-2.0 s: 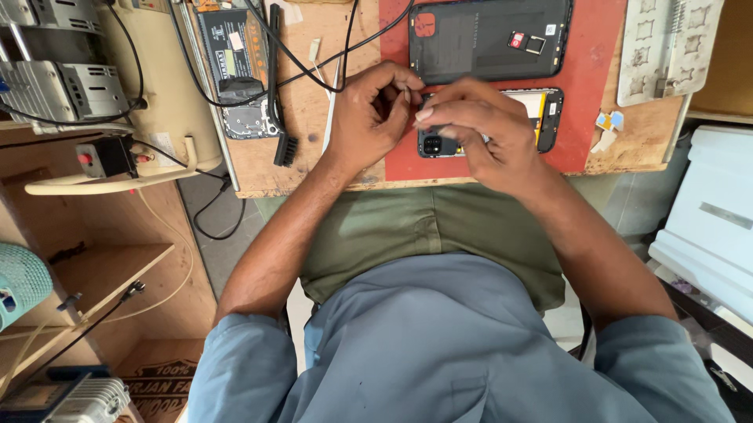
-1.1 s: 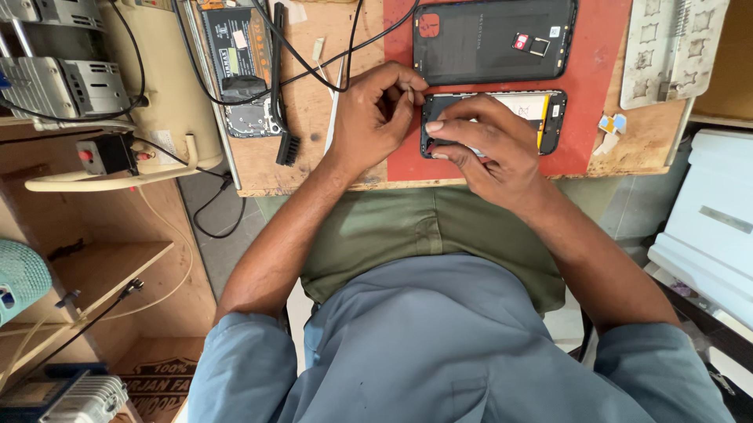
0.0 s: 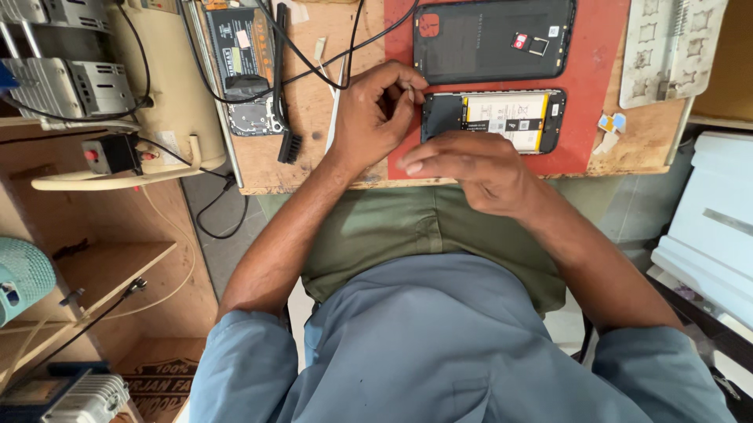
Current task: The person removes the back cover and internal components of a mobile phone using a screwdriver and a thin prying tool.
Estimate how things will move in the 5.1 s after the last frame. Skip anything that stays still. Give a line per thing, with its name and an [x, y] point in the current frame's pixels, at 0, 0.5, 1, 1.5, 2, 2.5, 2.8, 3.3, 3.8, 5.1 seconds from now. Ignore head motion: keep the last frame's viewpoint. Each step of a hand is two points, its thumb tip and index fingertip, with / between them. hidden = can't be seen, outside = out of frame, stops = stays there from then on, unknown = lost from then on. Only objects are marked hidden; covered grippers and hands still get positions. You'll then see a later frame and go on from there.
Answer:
black-handled screwdriver with purple shaft: hidden hidden [447, 143] hidden hidden hidden hidden [495, 125] [519, 197] [522, 179]
left hand: [405, 94]/[418, 86] [403, 92]/[416, 84] [405, 93]/[416, 85] [403, 92]/[416, 84] [403, 92]/[416, 84] [405, 94]/[417, 85] [404, 93]/[417, 85] [443, 142]/[438, 84] [442, 162]/[450, 88] [445, 165]/[451, 93]
right hand: [446, 166]/[416, 166] [436, 153]/[414, 145] [437, 151]/[424, 125] [438, 152]/[415, 145] [437, 151]/[419, 144] [439, 156]/[421, 142] [436, 152]/[419, 146] [490, 134]/[476, 118] [490, 171]/[461, 134] [497, 157]/[480, 118]

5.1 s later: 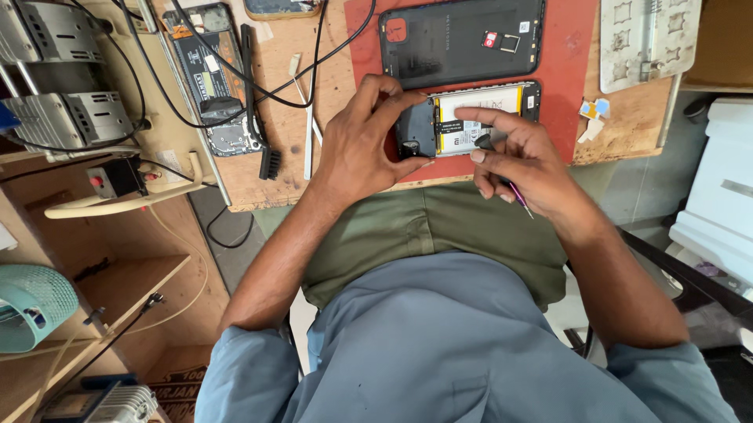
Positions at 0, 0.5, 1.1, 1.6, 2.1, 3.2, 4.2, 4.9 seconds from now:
black-handled screwdriver with purple shaft: [504, 174] [468, 152] [420, 154] [419, 156] [405, 153] hidden [523, 115] [571, 106]
black plastic motherboard cover: [416, 127] [416, 127] [416, 127] [416, 127] [416, 127] [399, 128] [418, 48] [422, 39]
left hand: [425, 166]/[420, 95] [409, 120]/[417, 93] [412, 117]/[420, 91] [411, 117]/[419, 92] [411, 117]/[419, 92] [408, 108]/[416, 91] [394, 24]/[418, 2] [413, 71]/[424, 36]
right hand: [475, 154]/[457, 116] [468, 150]/[482, 135] [430, 156]/[433, 153] [426, 159]/[431, 157] [394, 182]/[398, 168] [420, 167]/[397, 166] [528, 114]/[560, 75] [570, 98]/[615, 49]

